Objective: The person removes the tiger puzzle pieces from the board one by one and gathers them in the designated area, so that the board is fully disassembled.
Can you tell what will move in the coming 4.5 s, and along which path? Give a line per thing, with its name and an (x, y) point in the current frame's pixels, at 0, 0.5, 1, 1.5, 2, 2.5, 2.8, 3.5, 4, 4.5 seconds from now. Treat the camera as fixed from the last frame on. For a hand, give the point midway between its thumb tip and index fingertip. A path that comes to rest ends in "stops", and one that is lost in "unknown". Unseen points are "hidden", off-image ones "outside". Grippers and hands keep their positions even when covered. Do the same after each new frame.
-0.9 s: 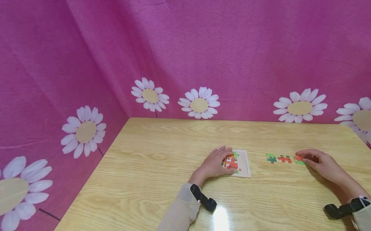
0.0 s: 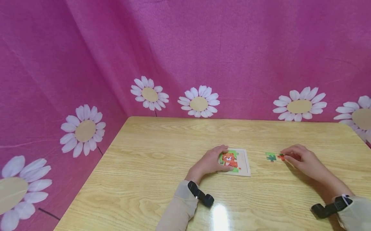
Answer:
right hand: (279, 153) (264, 155) (253, 153) (242, 151) (237, 150) stops

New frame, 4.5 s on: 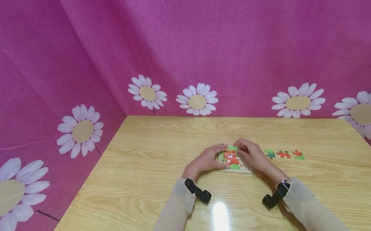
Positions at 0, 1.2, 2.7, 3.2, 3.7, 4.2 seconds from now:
green puzzle piece with tiger ear: (232, 149) (234, 150) (256, 159) (266, 163) (274, 166) (274, 166)
right hand: (235, 147) (239, 146) (260, 154) (267, 158) (275, 160) (276, 161)

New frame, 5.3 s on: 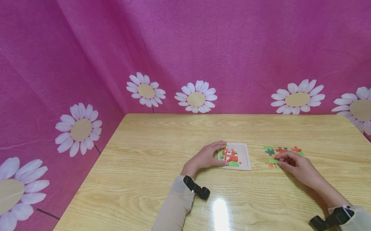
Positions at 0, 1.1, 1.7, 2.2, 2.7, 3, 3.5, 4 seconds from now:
right hand: (274, 157) (250, 154) (239, 152) (233, 152) stops

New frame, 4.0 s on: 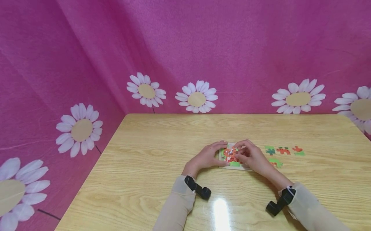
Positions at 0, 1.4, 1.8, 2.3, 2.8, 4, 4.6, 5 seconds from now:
orange tiger face puzzle piece: (233, 153) (253, 155) (260, 156) (269, 157) (279, 158) (292, 162) stops
right hand: (235, 150) (254, 150) (260, 151) (270, 152) (280, 154) (293, 157) stops

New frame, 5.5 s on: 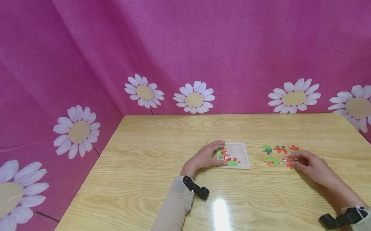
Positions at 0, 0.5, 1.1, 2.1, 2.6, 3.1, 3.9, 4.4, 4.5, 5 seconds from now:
right hand: (287, 158) (282, 157) (267, 157) (244, 157) (237, 158) (235, 159) (236, 158) stops

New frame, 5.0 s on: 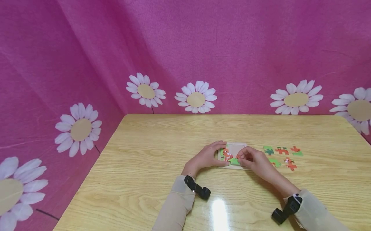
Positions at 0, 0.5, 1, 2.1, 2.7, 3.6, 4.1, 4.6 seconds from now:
green puzzle piece with tiger paws: (234, 160) (236, 159) (242, 159) (264, 159) (277, 161) (300, 162) (308, 164) (308, 165)
right hand: (239, 156) (240, 155) (245, 154) (267, 154) (280, 154) (302, 155) (310, 157) (310, 158)

